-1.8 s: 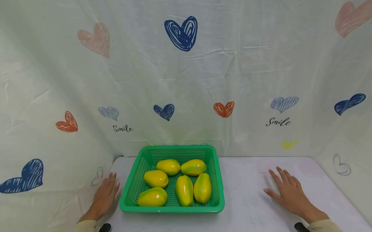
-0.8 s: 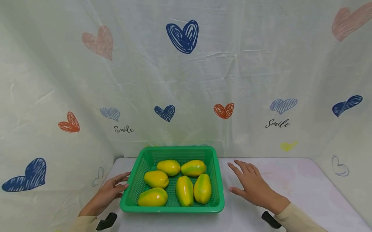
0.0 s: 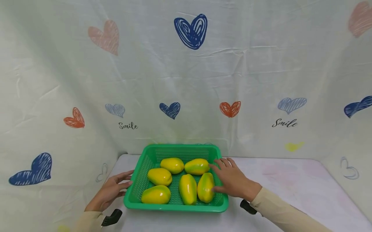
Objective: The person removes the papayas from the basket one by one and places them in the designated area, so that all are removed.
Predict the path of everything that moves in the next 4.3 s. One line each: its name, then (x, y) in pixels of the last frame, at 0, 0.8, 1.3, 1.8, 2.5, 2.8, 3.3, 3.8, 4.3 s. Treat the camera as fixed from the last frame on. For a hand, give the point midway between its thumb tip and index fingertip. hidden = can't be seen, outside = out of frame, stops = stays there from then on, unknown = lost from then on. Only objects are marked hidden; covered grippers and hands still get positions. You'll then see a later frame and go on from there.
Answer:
yellow-green papaya: (206, 188) (204, 189) (203, 190) (202, 193) (209, 181) (219, 175) (244, 174) (253, 177) (251, 178)
right hand: (209, 180) (203, 187) (202, 192) (201, 195) (207, 185) (217, 179) (240, 177) (247, 180) (245, 180)

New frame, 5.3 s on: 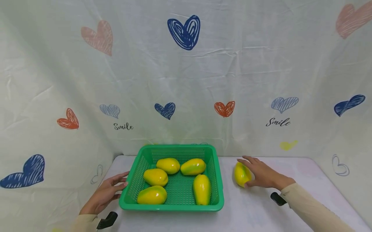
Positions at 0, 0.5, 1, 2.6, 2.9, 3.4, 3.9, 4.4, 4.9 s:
yellow-green papaya: (202, 189) (202, 189) (202, 189) (198, 193) (198, 184) (215, 172) (239, 171) (254, 172) (260, 173)
right hand: (239, 175) (217, 171) (200, 180) (197, 197) (198, 187) (213, 176) (238, 174) (253, 175) (259, 176)

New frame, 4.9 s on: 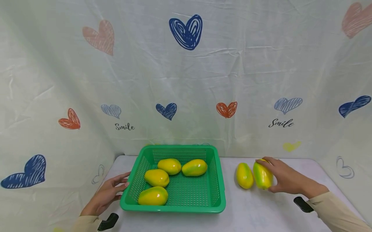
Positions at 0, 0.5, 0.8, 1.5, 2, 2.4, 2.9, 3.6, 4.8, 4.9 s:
yellow-green papaya: (195, 168) (195, 168) (195, 168) (195, 168) (195, 168) (195, 168) (195, 168) (195, 168) (190, 175) (190, 177)
right hand: (262, 178) (263, 180) (263, 180) (262, 182) (261, 179) (246, 173) (218, 172) (199, 171) (187, 178) (187, 180)

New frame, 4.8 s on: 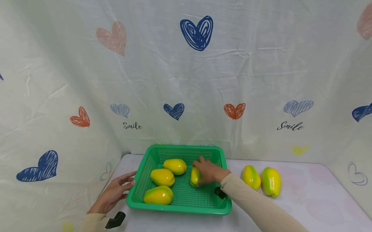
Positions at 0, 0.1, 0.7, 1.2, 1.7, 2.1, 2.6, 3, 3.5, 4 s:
yellow-green papaya: (196, 176) (196, 178) (197, 180) (198, 178) (207, 173) (219, 172) (235, 170) (246, 170) (257, 169) (267, 171)
right hand: (193, 179) (193, 181) (193, 185) (195, 182) (202, 177) (214, 175) (231, 172) (242, 174) (253, 174) (262, 176)

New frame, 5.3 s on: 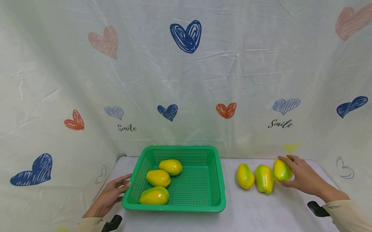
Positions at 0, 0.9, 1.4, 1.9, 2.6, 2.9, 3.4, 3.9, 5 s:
yellow-green papaya: (282, 169) (281, 179) (276, 179) (277, 179) (280, 180) stops
right hand: (280, 173) (282, 182) (279, 182) (281, 183) (277, 180) (271, 177) (248, 171) (230, 175) (198, 185)

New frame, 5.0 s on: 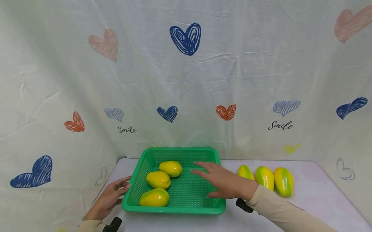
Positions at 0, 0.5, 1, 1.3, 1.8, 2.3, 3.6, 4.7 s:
yellow-green papaya: (155, 198) (155, 198) (155, 198) (155, 198) (154, 199) (154, 199) (178, 197) (189, 191)
right hand: (198, 186) (182, 192) (173, 199) (168, 204) (156, 203) (156, 204) (175, 203) (185, 195)

